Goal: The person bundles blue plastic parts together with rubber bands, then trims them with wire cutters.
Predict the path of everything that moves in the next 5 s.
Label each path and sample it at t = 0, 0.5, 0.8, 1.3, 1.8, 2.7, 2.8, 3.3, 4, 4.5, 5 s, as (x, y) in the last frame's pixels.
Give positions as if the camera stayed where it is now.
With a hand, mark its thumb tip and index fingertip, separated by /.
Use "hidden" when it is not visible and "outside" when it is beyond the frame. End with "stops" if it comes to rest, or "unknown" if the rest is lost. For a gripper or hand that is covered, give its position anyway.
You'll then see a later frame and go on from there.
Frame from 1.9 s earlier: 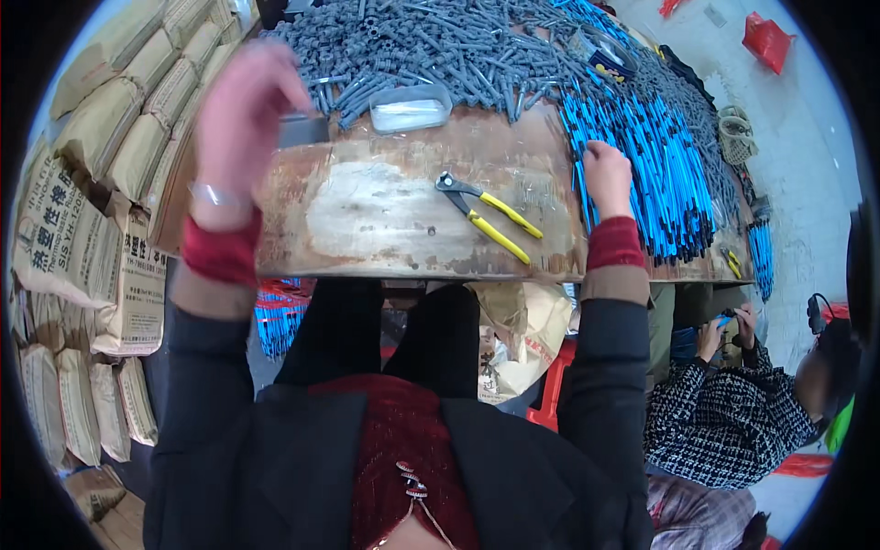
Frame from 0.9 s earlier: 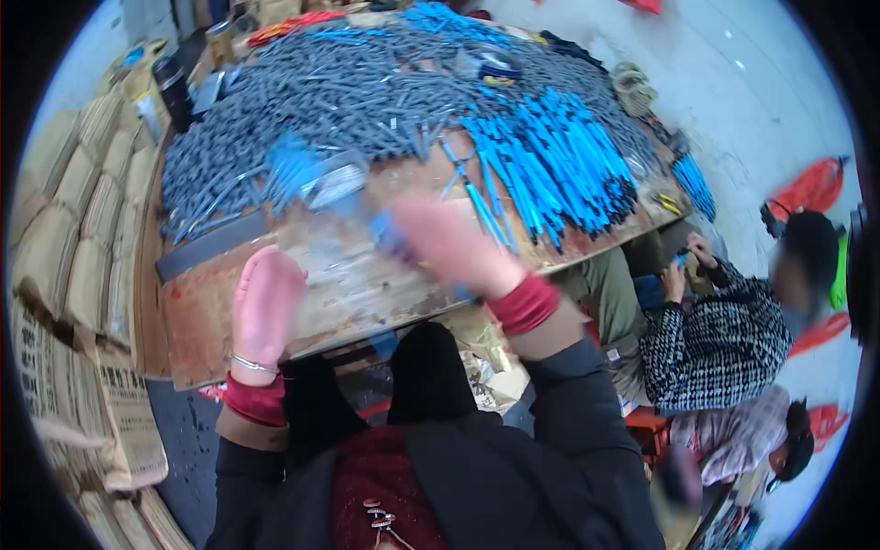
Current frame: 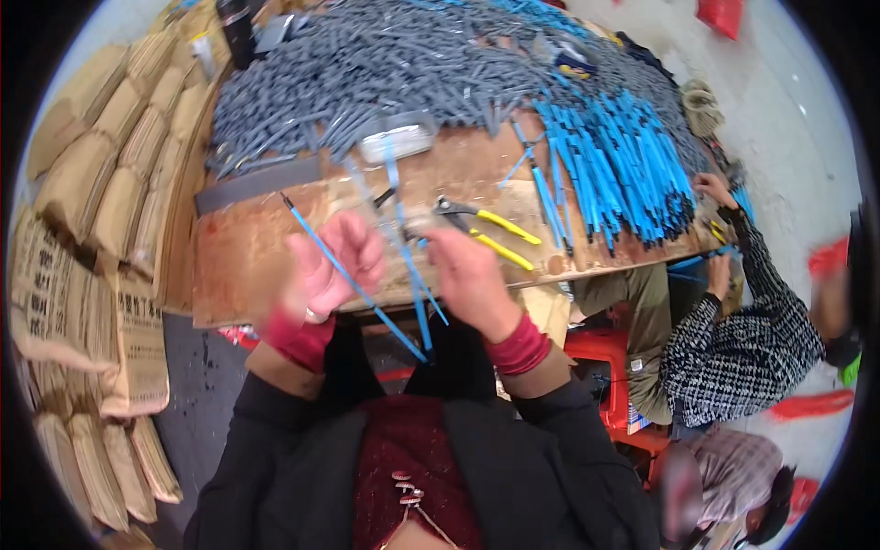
bundle of blue plastic ribs: (399, 241) (416, 231) (413, 228) (357, 290) (366, 287) (393, 262) (395, 257) (380, 271) (397, 257) (399, 243) (351, 270)
blue plastic rib with black joints: (542, 190) (542, 190) (542, 190) (545, 161) (541, 200) (439, 248) (416, 237) hidden hidden hidden hidden
blue plastic rib with black joints: hidden hidden hidden hidden hidden hidden hidden hidden (407, 245) (429, 238) hidden
blue plastic rib with black joints: hidden hidden hidden hidden hidden hidden hidden hidden hidden (569, 140) (584, 150)
left hand: (304, 229)/(361, 238) (379, 227)/(393, 204) (393, 221)/(393, 193) (347, 259)/(357, 258) (351, 260)/(363, 259) (370, 227)/(386, 217) (371, 228)/(389, 217) (360, 251)/(376, 244) (373, 227)/(387, 210) (382, 219)/(386, 201) (334, 248)/(349, 228)
right hand: (436, 254)/(428, 241) (452, 256)/(452, 246) (446, 254)/(447, 245) (543, 175)/(560, 183) (545, 186)/(546, 168) (461, 277)/(457, 266) (450, 276)/(447, 264) (591, 176)/(600, 180) (450, 286)/(461, 283) (562, 161)/(566, 158) (587, 161)/(587, 160)

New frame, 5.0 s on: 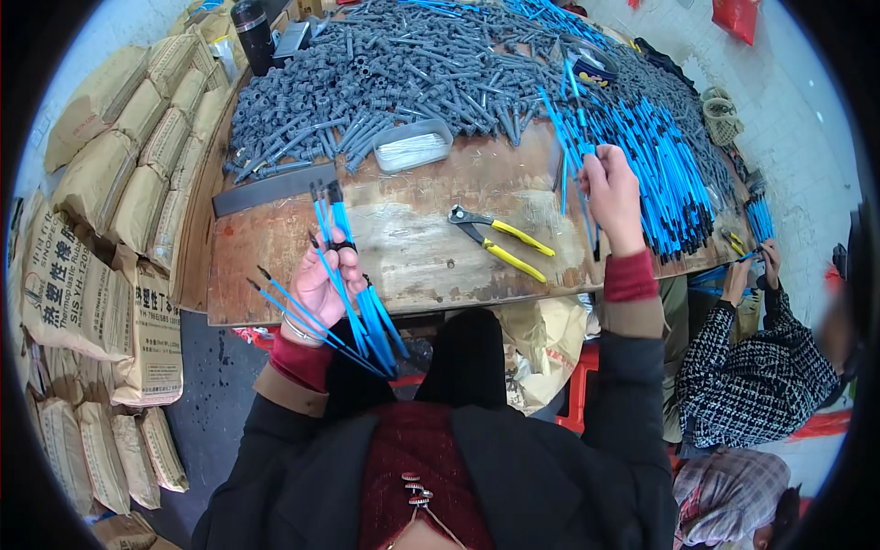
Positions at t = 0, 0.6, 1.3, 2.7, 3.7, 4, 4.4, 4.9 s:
bundle of blue plastic ribs: (346, 282) (363, 276) (338, 306) (359, 289) (357, 279) (312, 306) (306, 305) (321, 332)
blue plastic rib with black joints: (580, 151) (384, 251) hidden hidden hidden hidden hidden hidden
blue plastic rib with black joints: hidden hidden (560, 129) (485, 54) (376, 53) (381, 74) (332, 305) (364, 318)
left hand: (329, 261)/(344, 241) (356, 266)/(363, 243) (328, 297)/(342, 283) (349, 260)/(361, 250) (354, 292)/(361, 225) (291, 304)/(308, 260) (297, 286)/(311, 267) (311, 309)/(322, 279)
right hand: (583, 163)/(584, 161) (523, 165)/(534, 164) (570, 163)/(567, 152) (525, 13)/outside (375, 29)/(407, 47) (422, 92)/(439, 86) (486, 185)/(485, 166) (373, 353)/(365, 346)

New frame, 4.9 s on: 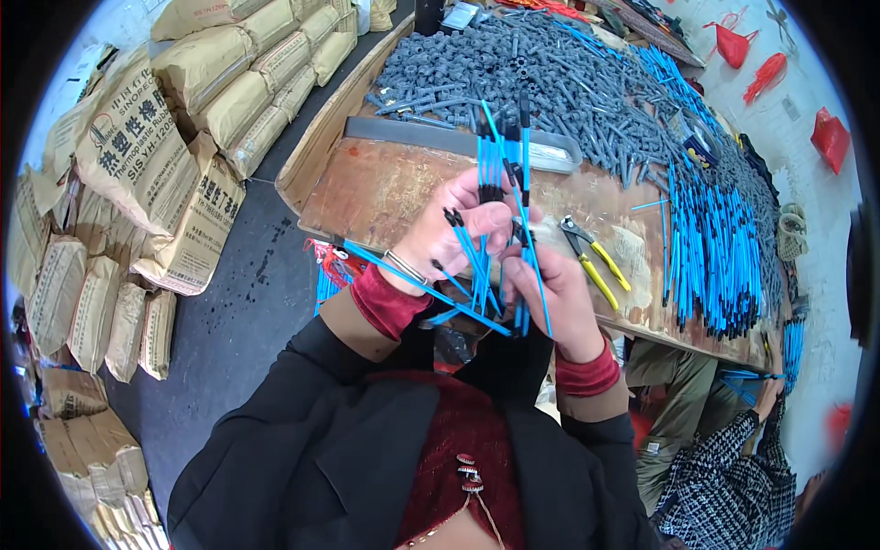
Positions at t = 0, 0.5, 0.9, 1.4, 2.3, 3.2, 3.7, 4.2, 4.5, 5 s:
bundle of blue plastic ribs: (492, 227) (511, 226) (510, 244) (487, 220) (512, 232) (432, 242) (427, 251) (454, 264) (441, 257) (452, 275)
blue plastic rib with black joints: (525, 234) (551, 246) hidden hidden hidden hidden hidden hidden hidden hidden
blue plastic rib with black joints: hidden hidden (671, 217) (680, 202) hidden hidden hidden hidden hidden hidden
blue plastic rib with black joints: hidden hidden hidden hidden (696, 205) (647, 155) (607, 149) hidden hidden hidden
left hand: (501, 202)/(511, 189) (505, 207)/(518, 200) (497, 254)/(511, 249) (477, 200)/(489, 200) (508, 243)/(519, 234) (435, 226)/(443, 219) (426, 223)/(436, 218) (450, 267)/(462, 254) (461, 262)/(466, 247) (467, 272)/(478, 264)
right hand: (510, 270)/(502, 264) (547, 265)/(543, 264) (674, 217)/(675, 223) (686, 219)/(691, 219) (693, 211)/(691, 211) (660, 171)/(667, 158) (596, 194)/(591, 174) (467, 298)/(470, 282) (505, 291)/(506, 277) (461, 234)/(457, 201)

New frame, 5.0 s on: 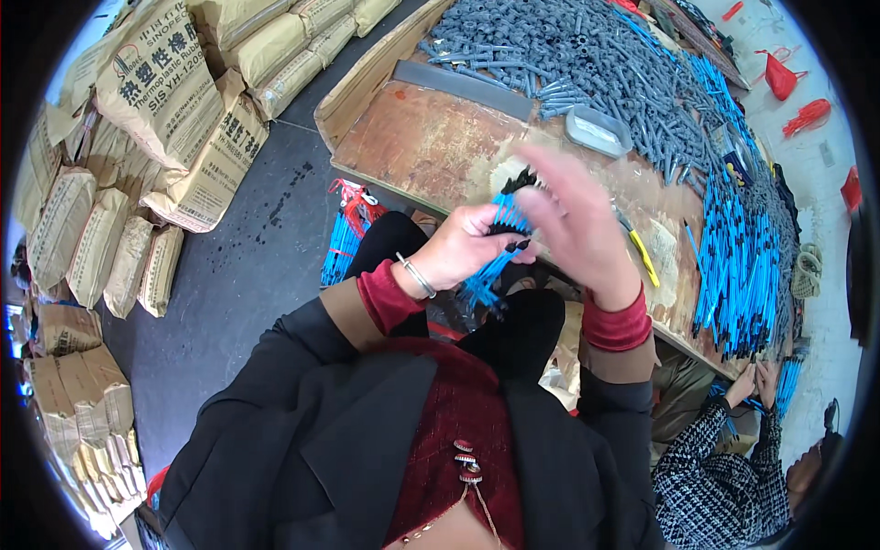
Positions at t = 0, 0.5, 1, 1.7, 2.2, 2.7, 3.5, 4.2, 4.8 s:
bundle of blue plastic ribs: (500, 236) (492, 221) (493, 232) (500, 229) (501, 230) (503, 232) (507, 236) (509, 235) hidden
thin metal wire: hidden hidden hidden (538, 232) (532, 243) (552, 214) (557, 214) (555, 202) (556, 199)
left hand: (517, 236)/(530, 229) (504, 216)/(515, 212) (502, 226)/(513, 223) (507, 232)/(521, 226) (507, 235)/(524, 225) (510, 237)/(526, 229) (513, 242)/(532, 232) (517, 238)/(534, 229) unknown
right hand: (528, 192)/(531, 154) (602, 120)/(602, 115) (608, 127)/(610, 128) (546, 236)/(541, 240) (535, 268)/(536, 258) (575, 239)/(568, 218) (580, 239)/(572, 214) (572, 221)/(566, 201) (584, 225)/(571, 199)

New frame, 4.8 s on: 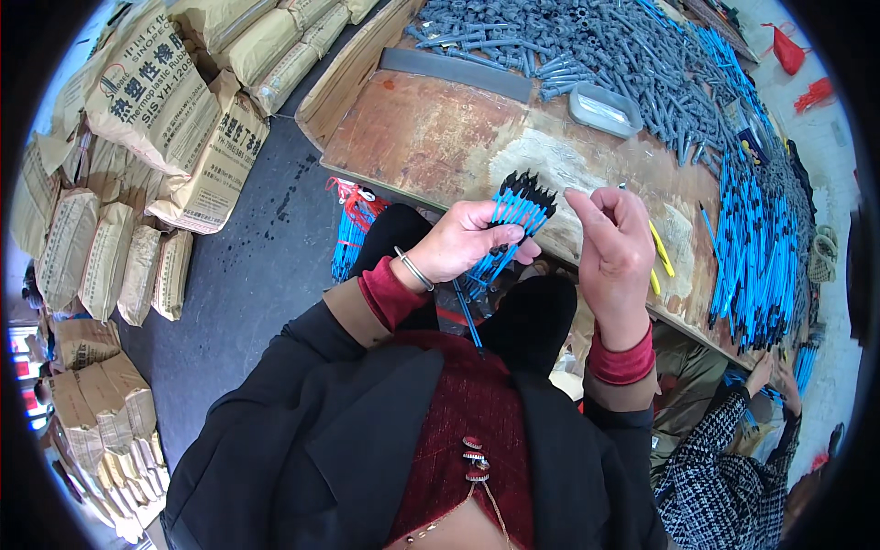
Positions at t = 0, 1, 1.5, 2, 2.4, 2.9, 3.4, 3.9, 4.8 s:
bundle of blue plastic ribs: hidden (516, 226) (513, 231) (512, 230) (498, 246) (501, 234) (507, 240) stops
thin metal wire: (558, 192) (557, 185) (540, 191) (528, 190) (518, 251) (533, 240) (523, 243) (527, 240) (529, 235)
thin metal wire: hidden hidden hidden hidden hidden hidden (573, 250) (583, 235) (579, 217)
right hand: (590, 220)/(574, 194) (581, 204)/(574, 188) (571, 204)/(567, 191) (566, 220)/(580, 153) (621, 101)/(618, 96) (607, 90)/(609, 91) (582, 251)/(584, 247) (600, 241)/(604, 235) (597, 228)/(598, 218)

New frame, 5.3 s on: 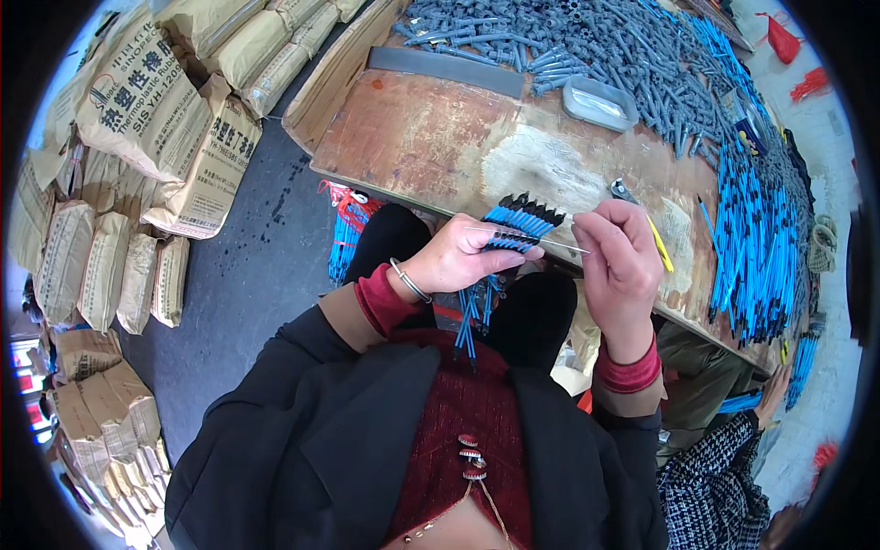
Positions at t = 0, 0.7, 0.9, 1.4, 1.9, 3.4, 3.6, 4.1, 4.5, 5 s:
bundle of blue plastic ribs: (506, 241) (509, 234) (517, 228) (506, 236) (505, 243) (506, 238) (512, 239) (499, 228) (500, 252) (507, 266)
thin metal wire: (527, 238) (524, 224) (535, 225) (515, 231) (516, 237) (511, 231) (508, 225) (489, 281) (468, 340) (476, 345)
thin metal wire: (569, 217) (559, 206) (569, 202) (553, 207) (548, 214) (554, 214) (550, 214) (524, 258) (500, 295) (505, 299)
left hand: (519, 261)/(538, 248) (518, 255)/(535, 247) (524, 254)/(540, 246) (520, 255)/(536, 244) (518, 262)/(535, 254) (514, 262)/(530, 251) (519, 260)/(536, 250) (519, 257)/(538, 235) (496, 296)/(525, 279) (511, 301)/(537, 284)
right hand: (583, 229)/(586, 218) (572, 219)/(573, 201) (584, 216)/(582, 198) (569, 221)/(565, 202) (560, 224)/(554, 199) (573, 237)/(578, 203) (583, 230)/(587, 201) (661, 150)/(663, 137) (597, 87)/(595, 88) (610, 136)/(609, 129)

